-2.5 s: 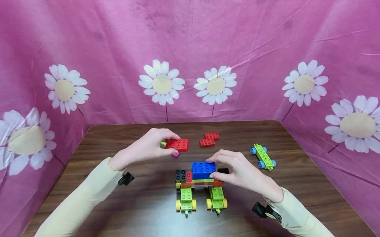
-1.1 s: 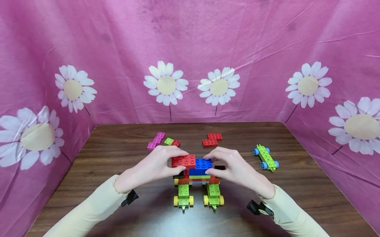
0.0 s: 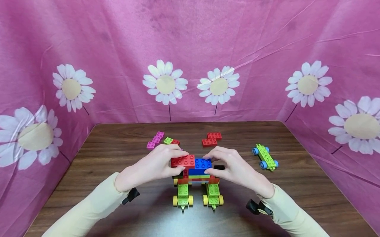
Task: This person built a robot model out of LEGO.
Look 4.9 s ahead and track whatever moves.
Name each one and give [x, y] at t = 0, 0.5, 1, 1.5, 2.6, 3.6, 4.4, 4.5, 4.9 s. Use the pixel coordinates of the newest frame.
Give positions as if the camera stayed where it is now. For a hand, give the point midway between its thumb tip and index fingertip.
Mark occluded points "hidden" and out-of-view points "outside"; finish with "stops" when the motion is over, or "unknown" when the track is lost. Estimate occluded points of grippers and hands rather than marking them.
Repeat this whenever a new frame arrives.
right hand: [208, 168] [207, 168] [208, 168] [207, 168] [207, 167] [218, 140] [218, 150] stops

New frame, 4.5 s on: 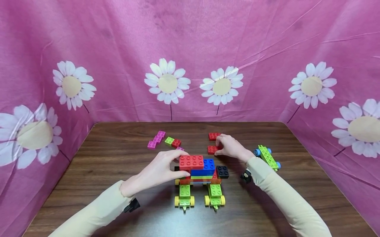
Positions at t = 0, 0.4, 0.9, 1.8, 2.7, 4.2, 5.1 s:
red 2x4 LEGO brick: [214, 149] [217, 149] [218, 149] [216, 162] stops
right hand: [221, 152] [221, 150] [221, 151] [216, 164] [215, 167] [222, 133] [221, 142]

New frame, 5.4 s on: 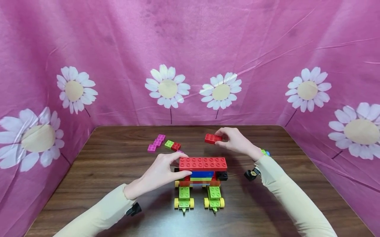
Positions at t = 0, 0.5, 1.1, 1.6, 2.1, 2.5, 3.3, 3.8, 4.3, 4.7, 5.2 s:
red 2x4 LEGO brick: [213, 139] [210, 137] [205, 148] [204, 152] [204, 154] [203, 154] stops
right hand: [220, 141] [217, 140] [211, 152] [209, 156] [209, 157] [208, 158] [208, 158] [208, 159] [206, 158] stops

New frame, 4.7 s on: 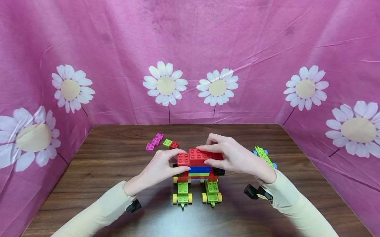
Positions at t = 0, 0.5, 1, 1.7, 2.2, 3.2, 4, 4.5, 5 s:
red 2x4 LEGO brick: [217, 157] [217, 157] [217, 157] [219, 158] [221, 158] [224, 158] stops
red 2x4 LEGO brick: [201, 155] [201, 155] [201, 155] [204, 156] [207, 156] stops
pink 2x2 LEGO brick: [150, 147] [150, 147] [150, 147] [150, 147] [150, 149] [175, 146] [187, 155] stops
left hand: [192, 164] [192, 164] [163, 144] [152, 147] [153, 149] [181, 149] [193, 159] stops
right hand: [204, 158] [204, 158] [206, 158] [209, 159] [212, 159] stops

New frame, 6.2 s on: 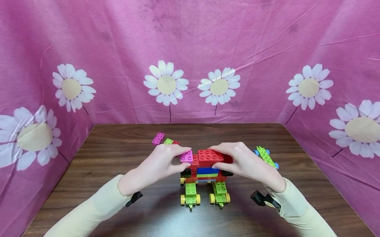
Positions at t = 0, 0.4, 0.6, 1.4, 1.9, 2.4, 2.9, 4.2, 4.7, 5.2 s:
pink 2x2 LEGO brick: [156, 140] [156, 140] [156, 140] [157, 139] [155, 140] [158, 132] [174, 147] [179, 153] stops
left hand: [194, 160] [184, 150] [167, 139] [159, 144] [157, 142] [161, 133] [178, 148] [183, 156] stops
right hand: [214, 160] [214, 160] [214, 161] [214, 162] [213, 162] [214, 162] [203, 161] [192, 161] stops

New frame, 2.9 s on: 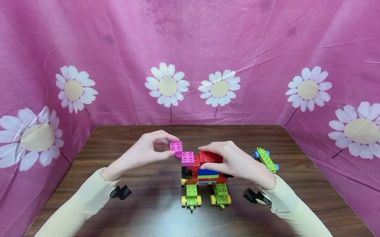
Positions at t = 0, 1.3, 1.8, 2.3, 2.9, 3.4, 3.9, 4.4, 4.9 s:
pink 2x2 LEGO brick: [176, 147] [180, 153] stops
left hand: [179, 148] [184, 156] [185, 156] [185, 156] [185, 156] [186, 157] [185, 158] [185, 158] [186, 161]
right hand: [204, 161] [193, 161] stops

